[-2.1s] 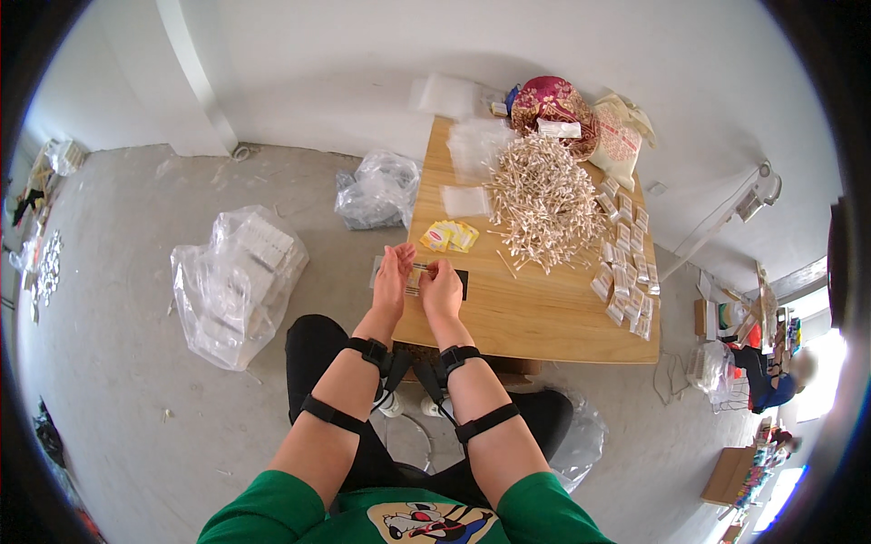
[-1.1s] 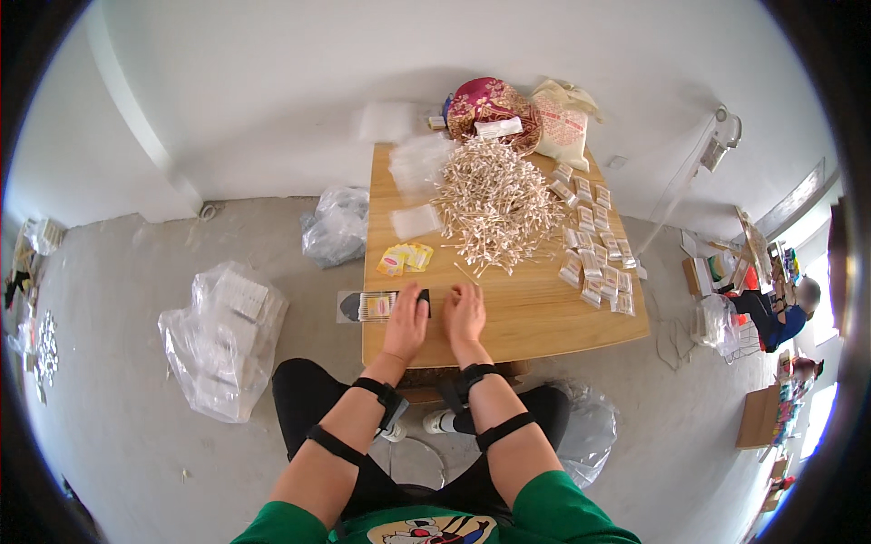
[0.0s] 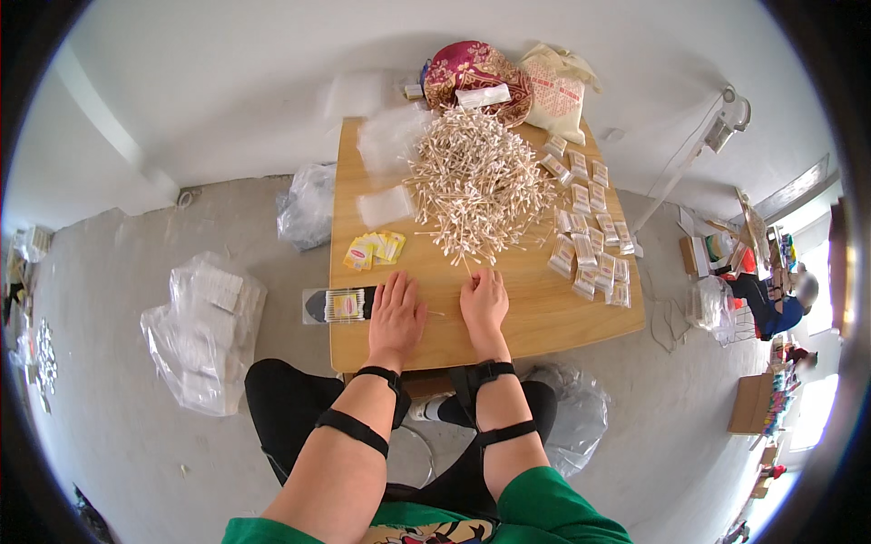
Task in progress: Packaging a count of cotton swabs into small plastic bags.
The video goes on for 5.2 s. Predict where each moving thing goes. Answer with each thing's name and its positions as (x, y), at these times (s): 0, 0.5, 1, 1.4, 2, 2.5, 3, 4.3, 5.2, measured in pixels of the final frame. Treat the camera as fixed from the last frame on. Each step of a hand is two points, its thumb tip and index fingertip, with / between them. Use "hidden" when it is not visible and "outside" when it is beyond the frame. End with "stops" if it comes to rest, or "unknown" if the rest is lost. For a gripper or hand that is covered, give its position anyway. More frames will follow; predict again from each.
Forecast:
right hand: (470, 279)/(476, 279) (469, 272)/(480, 261) (447, 305)/(450, 304) (441, 293)/(444, 289) (449, 292)/(456, 284) (466, 287)/(470, 282) (445, 297)/(443, 292) (450, 279)/(451, 278) (427, 269)/(427, 269)

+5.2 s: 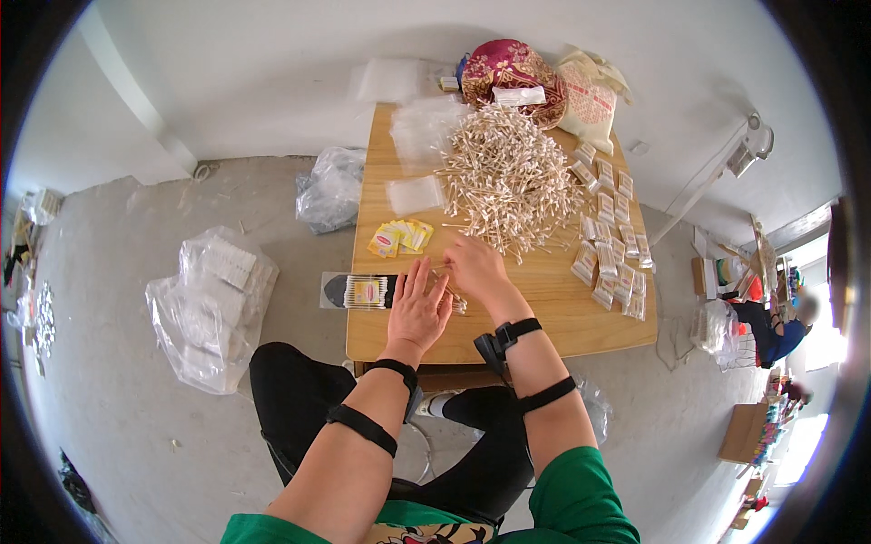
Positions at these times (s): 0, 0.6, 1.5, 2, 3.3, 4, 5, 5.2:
right hand: (451, 263)/(451, 263) (451, 297)/(452, 286) (469, 283)/(478, 279) (480, 265)/(485, 262) (468, 284)/(471, 282) (465, 293)/(468, 290) (465, 278)/(466, 275) (476, 264)/(479, 261)

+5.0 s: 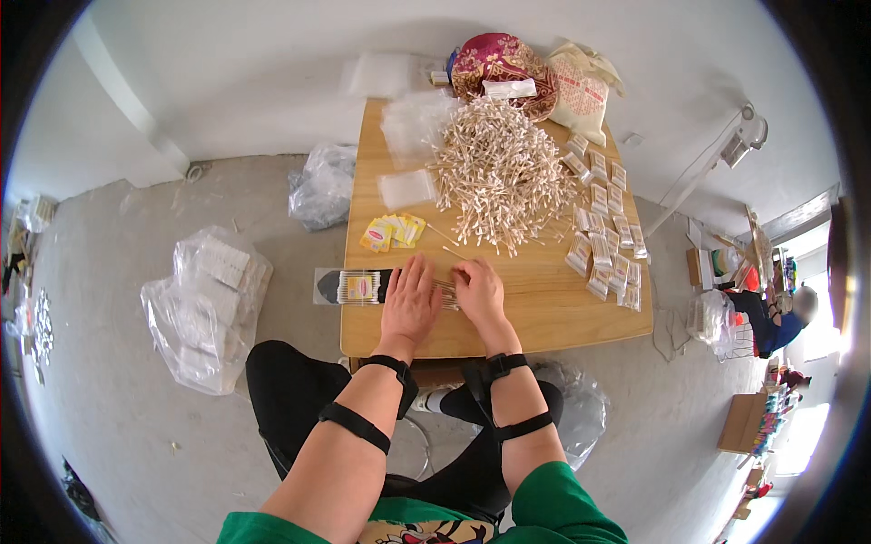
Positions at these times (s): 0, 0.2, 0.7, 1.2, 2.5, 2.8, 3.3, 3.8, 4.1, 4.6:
left hand: (438, 288)/(429, 264) (440, 288)/(431, 260) (440, 291)/(431, 268) (440, 290)/(432, 272) (437, 306)/(432, 256) (441, 291)/(437, 255) (449, 291)/(438, 261) stops
right hand: (460, 271)/(461, 268) (471, 257)/(473, 254) (453, 249)/(456, 245) (462, 240)/(472, 239) (480, 293)/(483, 284) (457, 302)/(471, 272) (439, 295)/(446, 263) stops

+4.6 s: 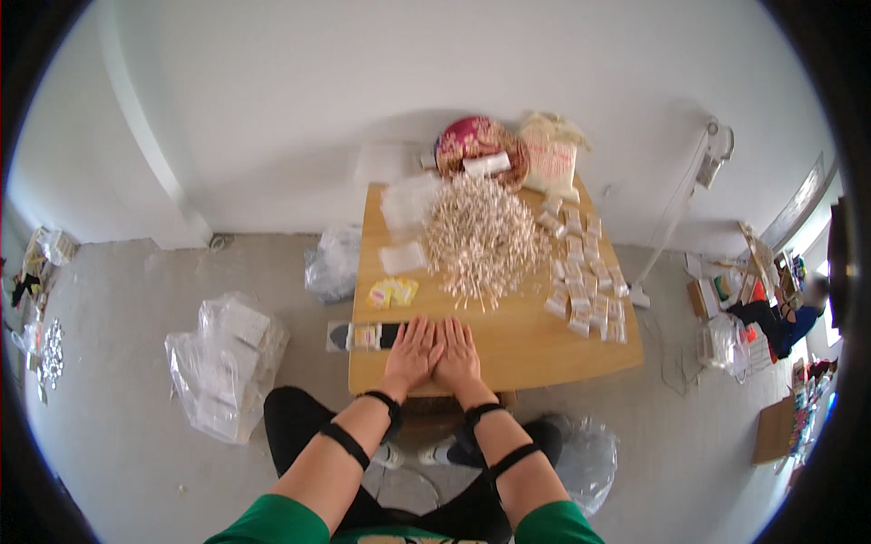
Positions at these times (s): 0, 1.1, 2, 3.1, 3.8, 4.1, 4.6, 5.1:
small bunch of cotton swabs: hidden (438, 337) (439, 337) (440, 337) (439, 334) (439, 338) (427, 336) (403, 335)
right hand: (434, 349)/(439, 324) (459, 344)/(450, 341) (456, 342)/(450, 336) (452, 340)/(448, 328) (445, 337)/(443, 323) (450, 337)/(454, 316) (437, 348)/(444, 322) (416, 348)/(417, 321)

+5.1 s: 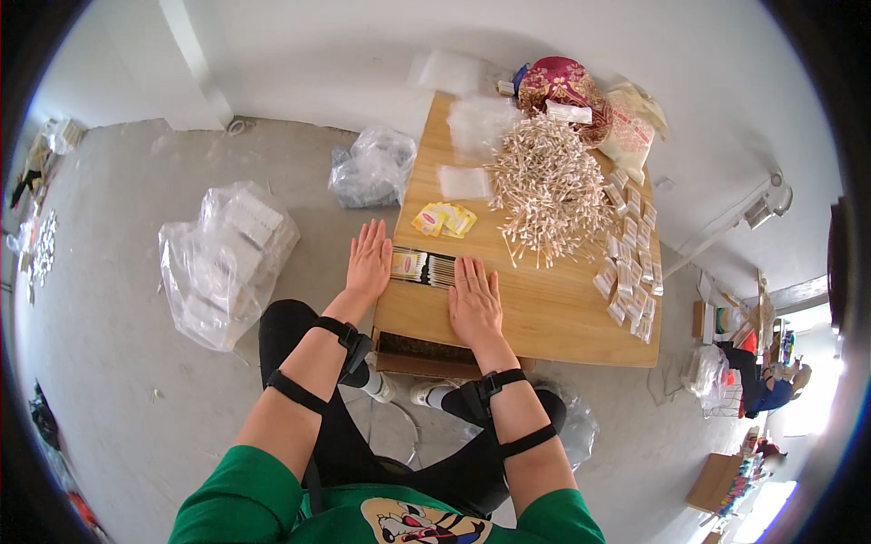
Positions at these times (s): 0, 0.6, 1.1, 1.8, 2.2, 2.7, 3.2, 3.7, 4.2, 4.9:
small bunch of cotton swabs: hidden hidden hidden hidden hidden hidden (502, 272) (490, 276) (488, 291) (491, 290)
left hand: (389, 241)/(380, 222) (392, 242)/(383, 222) (370, 230)/(387, 216) (355, 231)/(383, 219) (372, 231)/(391, 218) (461, 274)/(462, 254) (474, 287)/(477, 258) (476, 290)/(479, 258) (477, 287)/(475, 279) (478, 289)/(476, 279)
right hand: (453, 289)/(461, 259) (428, 281)/(435, 251) (447, 257)/(452, 237) (416, 253)/(422, 232) (414, 254)/(423, 233) (502, 268)/(506, 248) (508, 286)/(514, 268) (502, 291)/(501, 276) (501, 247)/(506, 242) (536, 267)/(541, 265)

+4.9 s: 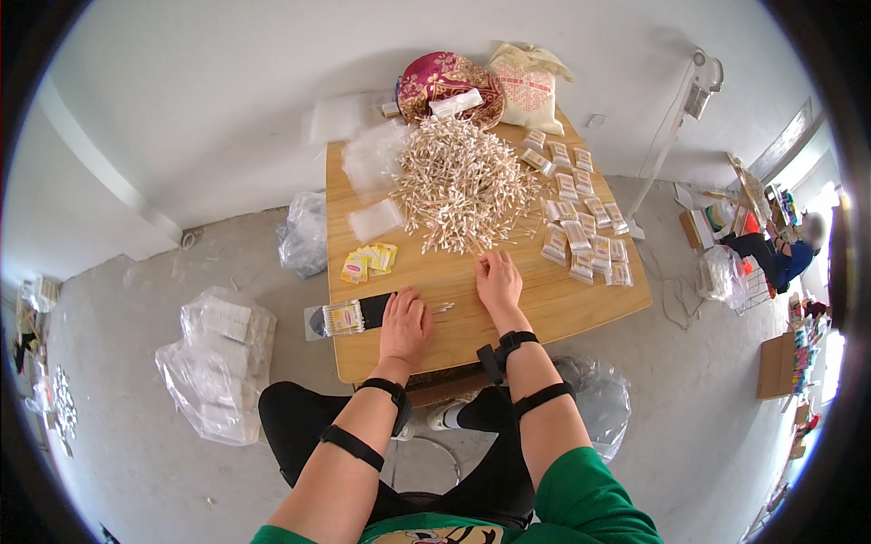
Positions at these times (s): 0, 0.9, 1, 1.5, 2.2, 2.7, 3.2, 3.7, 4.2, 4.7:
right hand: (481, 265)/(484, 261) (474, 270)/(478, 270) (470, 279)/(473, 277) (475, 271)/(480, 270) (451, 290)/(452, 289) (463, 266)/(469, 265) (463, 262)/(472, 262) (466, 288)/(470, 289) (461, 285)/(458, 274) (454, 286)/(449, 280)

